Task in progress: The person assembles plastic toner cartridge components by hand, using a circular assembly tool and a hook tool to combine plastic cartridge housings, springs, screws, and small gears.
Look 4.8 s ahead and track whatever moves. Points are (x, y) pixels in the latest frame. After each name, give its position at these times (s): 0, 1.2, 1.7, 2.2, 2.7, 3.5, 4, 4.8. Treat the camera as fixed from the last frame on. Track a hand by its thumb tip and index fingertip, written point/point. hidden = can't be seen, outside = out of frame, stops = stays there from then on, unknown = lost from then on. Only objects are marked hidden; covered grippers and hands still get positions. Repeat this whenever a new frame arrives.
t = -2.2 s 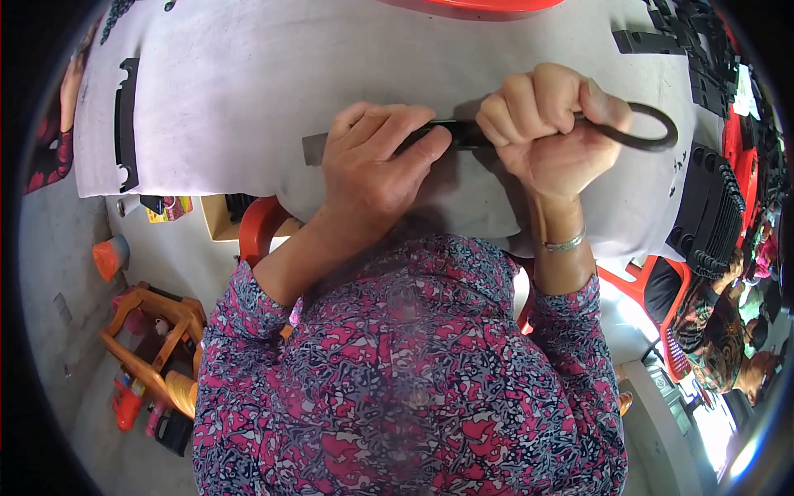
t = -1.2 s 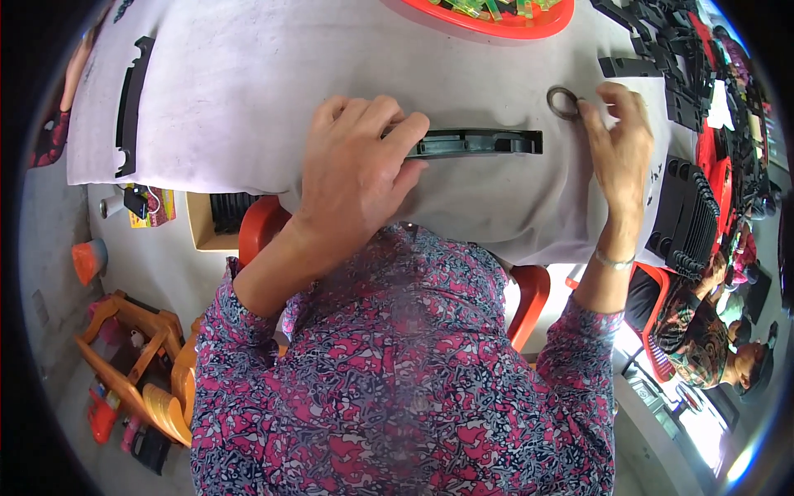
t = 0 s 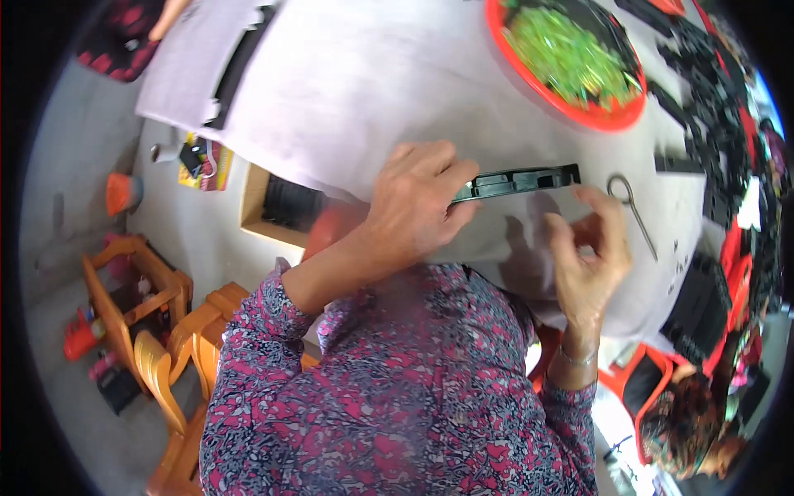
long black plastic housing: (481, 187) (260, 57) (245, 66) stops
long black plastic housing: (679, 164) (679, 164) (679, 164) (686, 165) (679, 208) (527, 189) stops
left hand: (467, 201)/(468, 172) (259, 83)/(230, 67) (310, 83)/(288, 53) (466, 168)/(445, 169) (474, 179)/(457, 175) (493, 189)/(506, 140) (483, 184)/(509, 157) (490, 191)/(512, 165)
right hand: (552, 220)/(570, 203) (541, 209)/(546, 208) (667, 178)/(676, 184) (654, 153)/(679, 159) (667, 256)/(675, 239) (579, 227)/(579, 206) (616, 142)/(614, 134) (605, 126)/(609, 120)

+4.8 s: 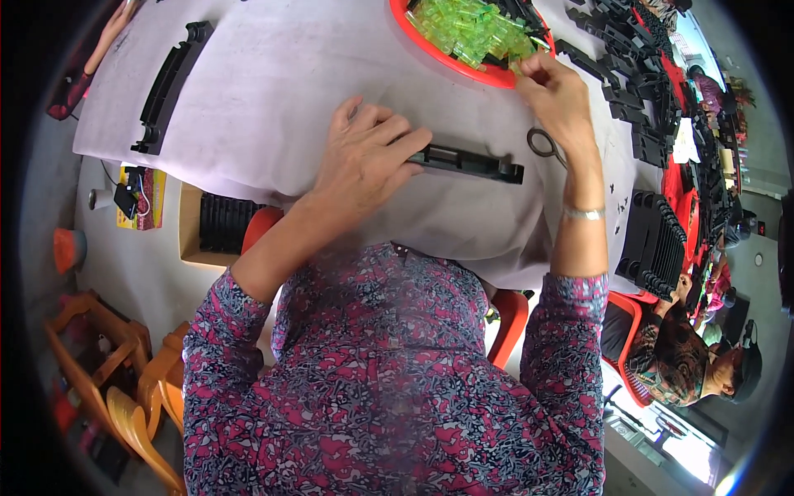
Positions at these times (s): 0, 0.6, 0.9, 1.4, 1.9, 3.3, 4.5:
metal rod tool with ring handle: (557, 155) (557, 155) (557, 155) (557, 155) (557, 155) (559, 160) (551, 132)
small translucent green vial: (517, 67) (450, 167) (446, 164) (446, 161) hidden (441, 159) (436, 164)
left hand: (409, 167)/(425, 137) (410, 180)/(421, 148) (415, 188)/(423, 150) (422, 170)/(429, 151) (436, 167)/(435, 153) (416, 174)/(431, 134) (425, 182)/(433, 149)
right hand: (516, 87)/(520, 81) (476, 176)/(470, 161) (470, 172)/(472, 158) (464, 170)/(462, 153) (454, 165)/(460, 148) (544, 146)/(561, 127) (601, 105)/(555, 151)

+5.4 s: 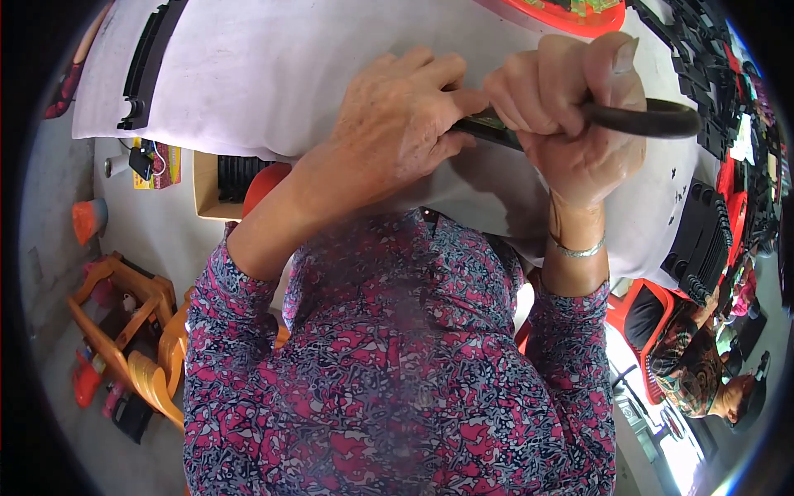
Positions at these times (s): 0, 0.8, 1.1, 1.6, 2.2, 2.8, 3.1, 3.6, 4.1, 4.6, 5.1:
metal rod tool with ring handle: (581, 113) (587, 95) (610, 118) (613, 109) (606, 113) (594, 143) (579, 143) (604, 122) (599, 131) (585, 151) (611, 139)
left hand: (461, 139)/(475, 110) (461, 135)/(477, 104) (464, 135)/(480, 101) (466, 138)/(484, 103) (523, 138)/(522, 119) (518, 136)/(515, 124) (517, 136)/(516, 122) (513, 154)/(521, 113) (516, 142)/(519, 119) (508, 140)/(517, 123) (513, 151)/(514, 119)
right hand: (652, 56)/(592, 117) (633, 49)/(588, 112) (668, 75)/(621, 129) (664, 65)/(621, 120) (640, 58)/(593, 130) (583, 93)/(545, 116) (549, 104)/(531, 129) (639, 72)/(596, 132) (627, 91)/(565, 127) (563, 125)/(529, 130) (653, 111)/(590, 138)

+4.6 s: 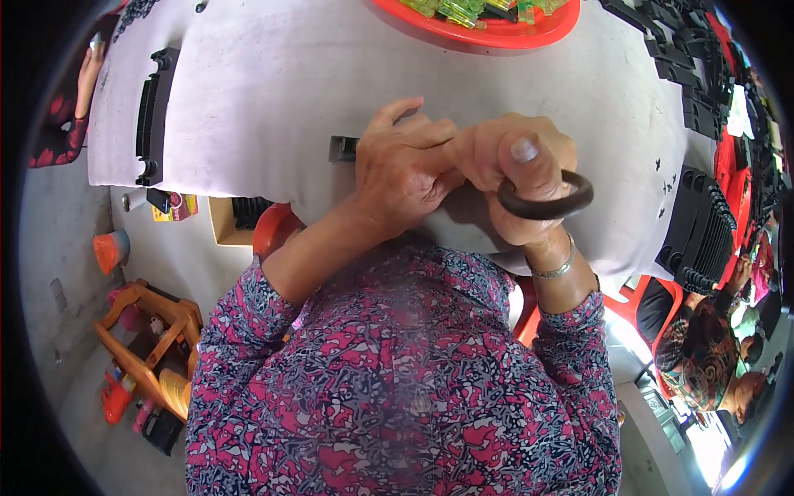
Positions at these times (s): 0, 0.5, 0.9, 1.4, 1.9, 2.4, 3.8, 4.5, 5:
metal rod tool with ring handle: (506, 180) (532, 168) (592, 132) stops
long black plastic housing: (440, 154) (447, 158) (436, 159) (461, 153) (458, 149) (458, 149) (458, 143) (457, 150) (459, 154)
small translucent green vial: hidden hidden (443, 154) (468, 149) (462, 145) (462, 145) (459, 139) hidden hidden
small flat black plastic strip: hidden hidden hidden hidden hidden outside (498, 134) (481, 147) (480, 149)
left hand: (466, 165)/(469, 150) (471, 175)/(466, 146) (424, 180)/(436, 127) (451, 170)/(461, 134) (388, 167)/(381, 177) (409, 145)/(404, 145) (451, 153)/(462, 115) (451, 170)/(452, 138) (451, 174)/(452, 142)
right hand: (481, 160)/(459, 167) (569, 127)/(522, 161) (578, 104)/(573, 119) (586, 36)/(586, 27) outside outside (524, 129)/(523, 135) (503, 145)/(503, 150) (505, 146)/(506, 154)

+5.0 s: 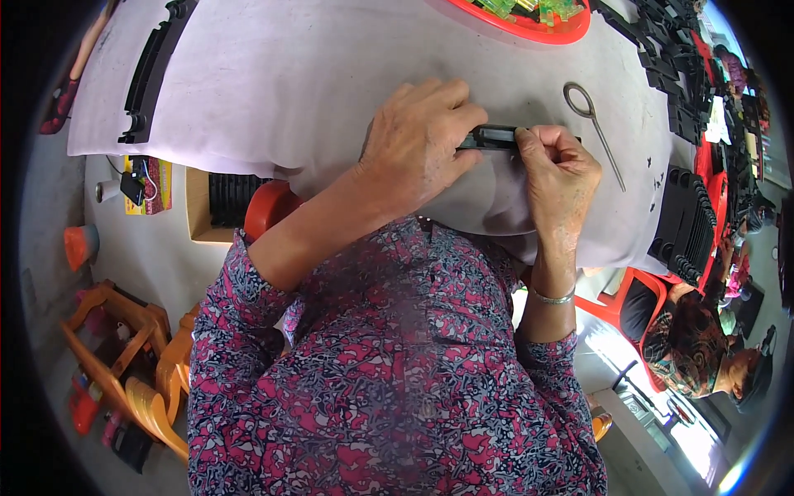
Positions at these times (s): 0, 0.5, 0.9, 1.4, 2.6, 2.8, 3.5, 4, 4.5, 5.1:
metal rod tool with ring handle: (598, 129) (598, 129) (598, 129) (598, 129) (598, 129) (598, 129) (598, 129) (598, 129) (596, 127) (583, 122)
left hand: (470, 155)/(476, 122) (468, 156)/(473, 125) (462, 158)/(473, 127) (451, 155)/(471, 142) (461, 158)/(495, 137) (470, 162)/(498, 141) (463, 171)/(494, 152) stops
right hand: (522, 131)/(522, 139) (522, 129)/(523, 141) (523, 129)/(525, 141) (520, 129)/(520, 137) (511, 161)/(524, 133) (509, 164)/(519, 138) (527, 150)/(532, 137) (520, 147)/(515, 137) (578, 122)/(592, 107) (568, 114)/(577, 106)

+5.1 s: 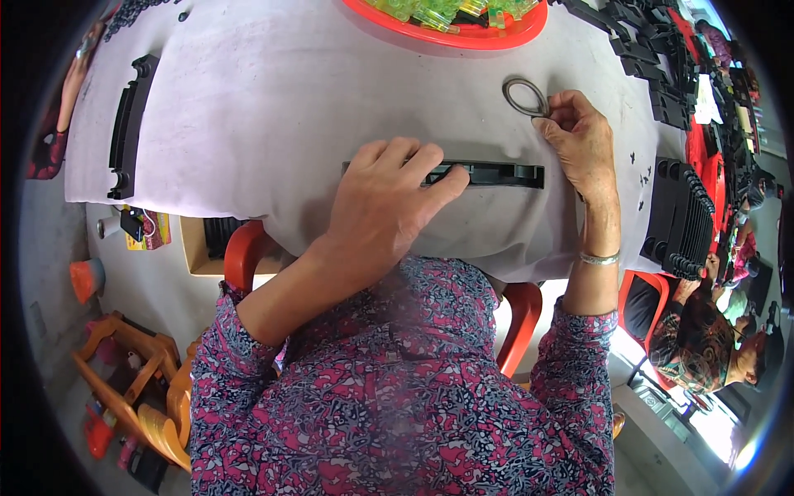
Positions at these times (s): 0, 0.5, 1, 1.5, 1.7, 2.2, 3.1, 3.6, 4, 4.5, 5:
metal rod tool with ring handle: (556, 126) (554, 145) (638, 161) (580, 160) (570, 160) (552, 162) (561, 158) (565, 156) (567, 152) (575, 144) (574, 151)
right hand: (539, 120)/(549, 109) (548, 141)/(546, 131) (653, 118)/(654, 150) (560, 102)/(583, 161) (539, 112)/(571, 167) (496, 118)/(545, 171) (558, 113)/(533, 175) (550, 117)/(526, 172) (577, 100)/(547, 158) (595, 102)/(558, 157) (592, 117)/(558, 166)

